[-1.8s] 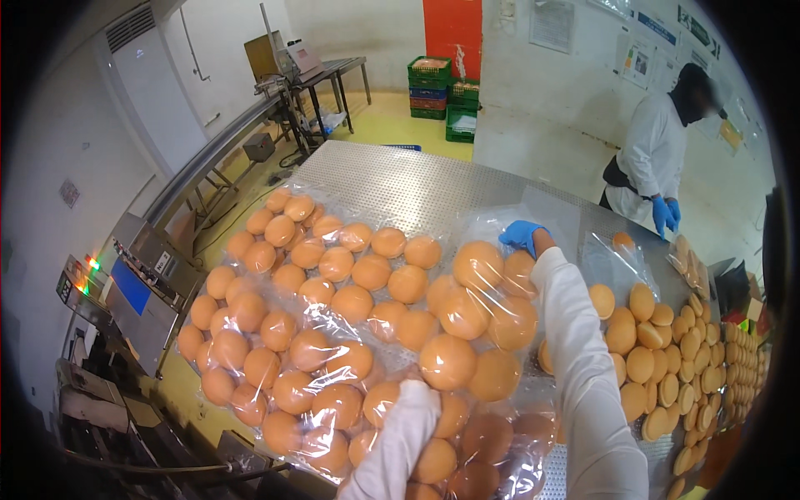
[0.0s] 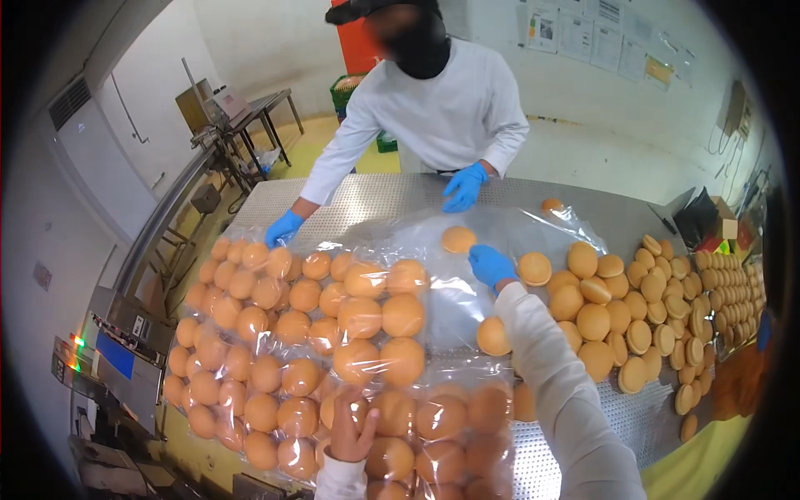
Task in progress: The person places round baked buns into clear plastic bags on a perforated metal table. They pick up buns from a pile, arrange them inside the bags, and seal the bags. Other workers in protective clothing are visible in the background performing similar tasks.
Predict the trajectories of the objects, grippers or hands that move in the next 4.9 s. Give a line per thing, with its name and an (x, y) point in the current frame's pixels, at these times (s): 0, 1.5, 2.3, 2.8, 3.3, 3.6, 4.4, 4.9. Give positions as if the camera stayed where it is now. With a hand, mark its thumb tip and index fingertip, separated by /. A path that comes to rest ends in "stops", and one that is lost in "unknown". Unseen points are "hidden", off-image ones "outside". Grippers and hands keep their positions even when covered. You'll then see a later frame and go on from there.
empty clear plastic bag: (465, 294) (603, 385) (597, 385) (629, 406) (660, 404) (601, 399) (603, 400) (596, 394)
left hand: (376, 413)/(358, 392) (581, 446)/(569, 436) (595, 455)/(588, 455) (621, 457)/(613, 459) (649, 492)/(648, 491) (585, 473)/(587, 469) (590, 435)/(586, 421) (608, 465)/(602, 461)
right hand: (474, 259)/(474, 255) (641, 421)/(648, 400) (609, 434)/(604, 437) (642, 424)/(640, 422) (673, 436)/(665, 411) (622, 427)/(631, 403) (609, 462)/(607, 445) (602, 463)/(597, 451)

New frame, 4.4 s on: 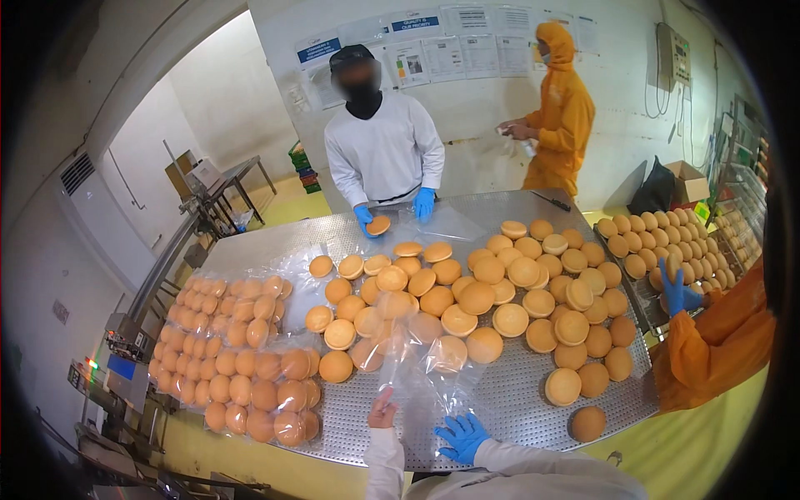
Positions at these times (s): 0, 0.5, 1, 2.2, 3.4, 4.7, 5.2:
empty clear plastic bag: (428, 381) (418, 374) (410, 383) (411, 378) (398, 368) stops
left hand: (395, 408)/(387, 393) (446, 454)/(437, 448) (435, 448)/(429, 443) (394, 427)/(390, 428) (431, 435)/(428, 432) (437, 430)/(434, 429) (441, 429)/(436, 426)
right hand: (444, 451)/(438, 430) (436, 450)/(422, 433) (436, 438)/(425, 426) (439, 450)/(434, 433) (544, 357)/(548, 335) (542, 385)/(551, 375) (543, 378)/(550, 370)

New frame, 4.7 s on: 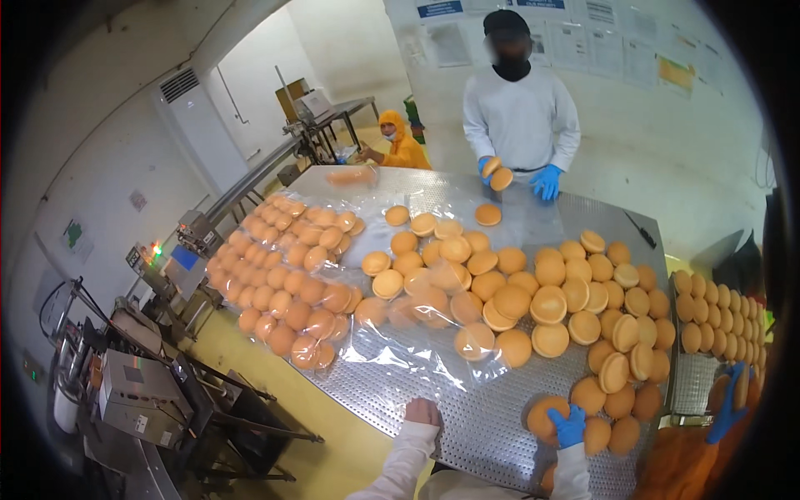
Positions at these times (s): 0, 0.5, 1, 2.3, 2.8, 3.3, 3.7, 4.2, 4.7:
clear bag of long hot dog buns: (350, 176) (350, 176) (350, 176) (354, 363) (451, 425) (457, 428) (444, 429) (462, 426) (352, 463)
left hand: (435, 409)/(433, 406) (438, 409)/(436, 404) (391, 348)/(386, 344) (346, 274)/(348, 273) (423, 364)/(434, 353) (444, 427)/(460, 405) (417, 376)/(420, 369) (339, 367)/(370, 355) outside
right hand: (549, 414)/(563, 409) (553, 407)/(564, 403) (452, 424)/(454, 427) (385, 356)/(385, 339) (475, 417)/(505, 409) unknown

